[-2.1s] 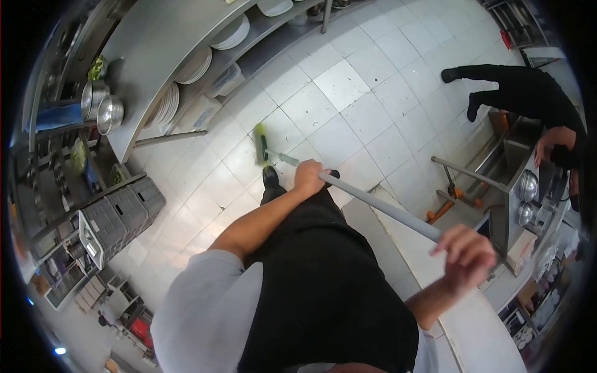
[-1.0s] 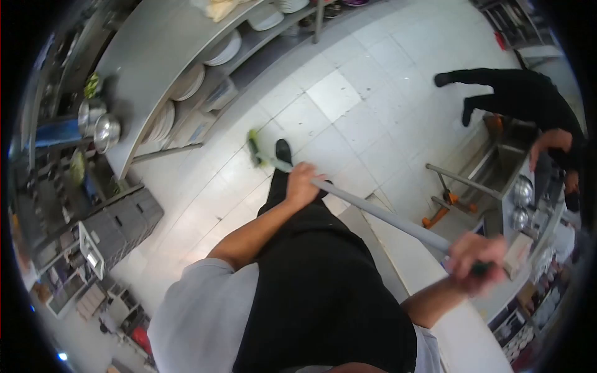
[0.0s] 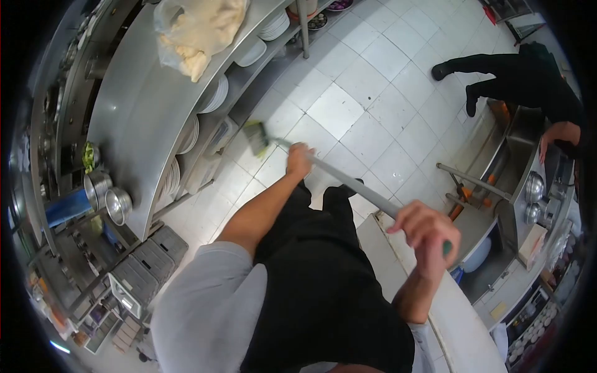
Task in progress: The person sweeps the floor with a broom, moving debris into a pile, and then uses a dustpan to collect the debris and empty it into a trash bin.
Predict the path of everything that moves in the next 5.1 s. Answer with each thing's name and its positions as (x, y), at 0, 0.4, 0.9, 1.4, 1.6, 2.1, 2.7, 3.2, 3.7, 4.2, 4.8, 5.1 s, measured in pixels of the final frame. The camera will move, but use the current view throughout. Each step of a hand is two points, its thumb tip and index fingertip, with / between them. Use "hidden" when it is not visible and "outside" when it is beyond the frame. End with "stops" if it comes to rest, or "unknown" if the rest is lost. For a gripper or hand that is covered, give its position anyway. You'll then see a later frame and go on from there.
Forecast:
broom with gray handle and green bristles: (324, 165) (408, 156) (415, 168) (436, 194) (455, 172) (399, 183) (375, 74) (412, 46) (434, 118) (408, 183) (410, 197) (454, 163)
left hand: (314, 150)/(308, 153) (394, 146)/(384, 144) (382, 155)/(376, 153) (407, 183)/(399, 183) (422, 159)/(417, 157) (366, 177)/(358, 178) (362, 90)/(358, 90) (398, 71)/(391, 71) (398, 132)/(396, 128) (395, 166)/(388, 161) (387, 180)/(384, 175) (424, 164)/(419, 156)
right hand: (444, 237)/(419, 245) (537, 303)/(512, 294) (519, 243)/(503, 248) (551, 248)/(535, 250) (540, 256)/(529, 257) (544, 220)/(524, 229) (528, 99)/(499, 116) unknown

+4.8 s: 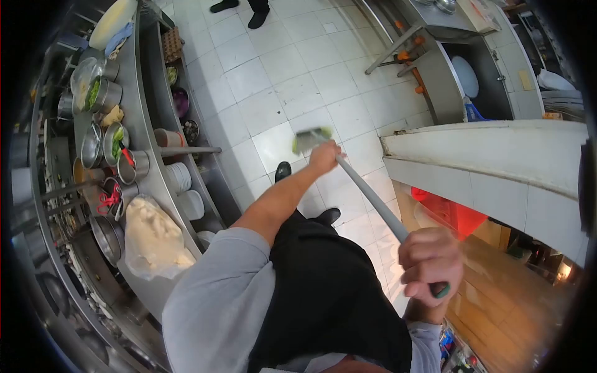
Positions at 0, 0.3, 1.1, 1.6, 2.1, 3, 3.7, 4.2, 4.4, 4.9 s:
broom with gray handle and green bristles: (350, 172) (337, 117) (391, 157) (415, 311) outside (435, 195) (467, 69) (439, 43) (453, 45) outside
left hand: (342, 157)/(337, 158) (341, 121)/(332, 121) (360, 133)/(357, 130) (388, 249)/(389, 246) (325, 161)/(319, 155) (402, 193)/(398, 189) (444, 100)/(439, 95) (411, 67)/(405, 65) (422, 76)/(419, 73) (355, 18)/(354, 16)
right hand: (397, 292)/(411, 279) (429, 254)/(420, 237) (459, 251)/(437, 256) outside outside (526, 270)/(501, 263) (541, 51)/(537, 78) (531, 55)/(519, 65) unknown

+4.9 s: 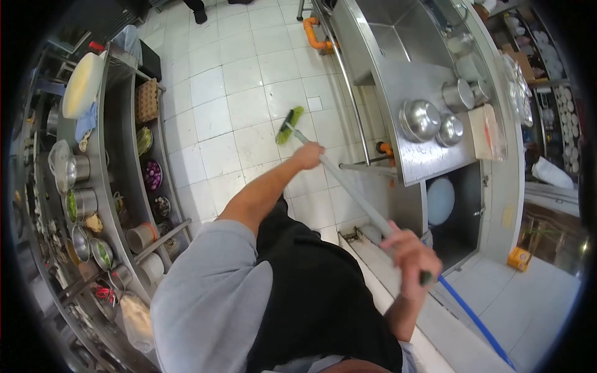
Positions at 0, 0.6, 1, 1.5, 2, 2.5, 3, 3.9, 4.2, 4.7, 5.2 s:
broom with gray handle and green bristles: (331, 167) (297, 93) (296, 143) (310, 157) (320, 120) (274, 145) (236, 117) (208, 172) (195, 86) (217, 43) (190, 129)
left hand: (322, 163)/(322, 159) (310, 106)/(306, 106) (301, 160)/(296, 158) (309, 169)/(305, 175) (317, 124)/(312, 132) (273, 162)/(269, 160) (262, 117)/(257, 120) (231, 182)/(230, 188) (225, 96)/(222, 103) (243, 62)/(241, 69) (215, 157)/(211, 164)
right hand: (412, 271)/(404, 271) (404, 123)/(390, 144) (525, 109)/(485, 119) (362, 71)/(372, 98) (522, 54)/(488, 63) (302, 67)/(319, 86) outside (161, 108)/(183, 115) outside outside (165, 45)/(175, 48)

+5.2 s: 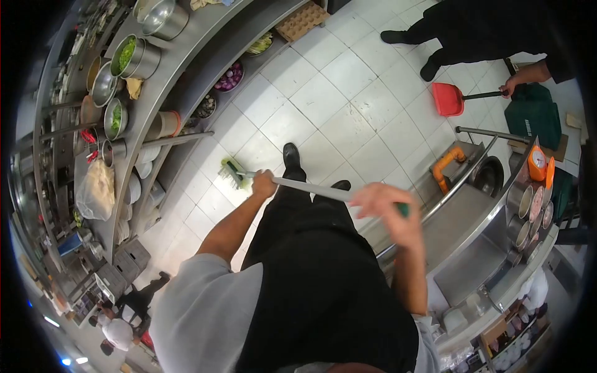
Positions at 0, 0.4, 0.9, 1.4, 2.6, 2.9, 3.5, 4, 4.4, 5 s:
broom with gray handle and green bristles: (295, 185) (345, 109) (289, 103) (335, 107) (453, 208) (450, 226) (458, 156) (365, 104) (406, 66) (398, 28)
left hand: (283, 177)/(275, 176) (349, 121)/(345, 120) (288, 106)/(281, 109) (338, 111)/(329, 112) (425, 185)/(417, 183) (420, 208)/(415, 206) (422, 156)/(422, 151) (333, 125)/(332, 120) (390, 90)/(382, 90) (365, 46)/(355, 43)
right hand: (385, 203)/(381, 219) (517, 195)/(477, 200) (370, 94)/(354, 123) (537, 255)/(491, 245) (504, 347)/(502, 326) (530, 318)/(518, 308) unknown

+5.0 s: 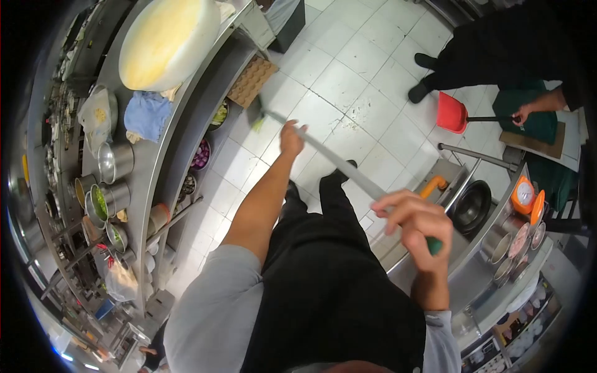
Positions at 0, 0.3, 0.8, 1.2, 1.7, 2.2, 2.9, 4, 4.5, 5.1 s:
broom with gray handle and green bristles: (320, 147) (420, 144) (512, 174) (472, 141) (415, 158) (398, 129) (424, 143) (479, 190) (400, 100) outside
left hand: (306, 129)/(296, 125) (381, 132)/(373, 121) (280, 142)/(282, 127) (290, 103)/(288, 103) (307, 104)/(307, 102) (254, 104)/(253, 105) (257, 110)/(261, 107) (324, 125)/(329, 110) (345, 111)/(351, 86) (347, 47)/(339, 46)
right hand: (399, 239)/(398, 241) (534, 317)/(521, 294) (536, 211)/(518, 217) (521, 157)/(496, 179) (485, 209)/(451, 216) (478, 174)/(440, 186) (464, 203)/(430, 210) (490, 210)/(462, 222) unknown

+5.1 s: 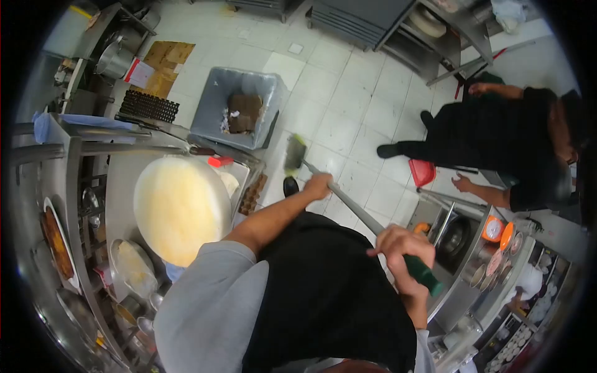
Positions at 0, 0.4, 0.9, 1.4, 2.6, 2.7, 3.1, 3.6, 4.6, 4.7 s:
broom with gray handle and green bristles: (341, 196) (376, 151) (360, 23) (337, 7) outside outside (427, 45) (448, 50) (437, 57) (438, 54)
left hand: (335, 186)/(328, 184) (368, 162)/(362, 156) (341, 57)/(338, 55) (332, 40)/(329, 42) (357, 26)/(351, 28) (376, 29)/(369, 29) (404, 68)/(397, 66) (428, 66)/(428, 64) (408, 88)/(406, 86) (407, 86)/(405, 83)
right hand: (393, 255)/(394, 261) (544, 284)/(518, 247) (489, 18)/(476, 21) outside outside outside (467, 18)/(474, 30) (471, 35)/(472, 40) (468, 7)/(464, 10) outside/(459, 0)

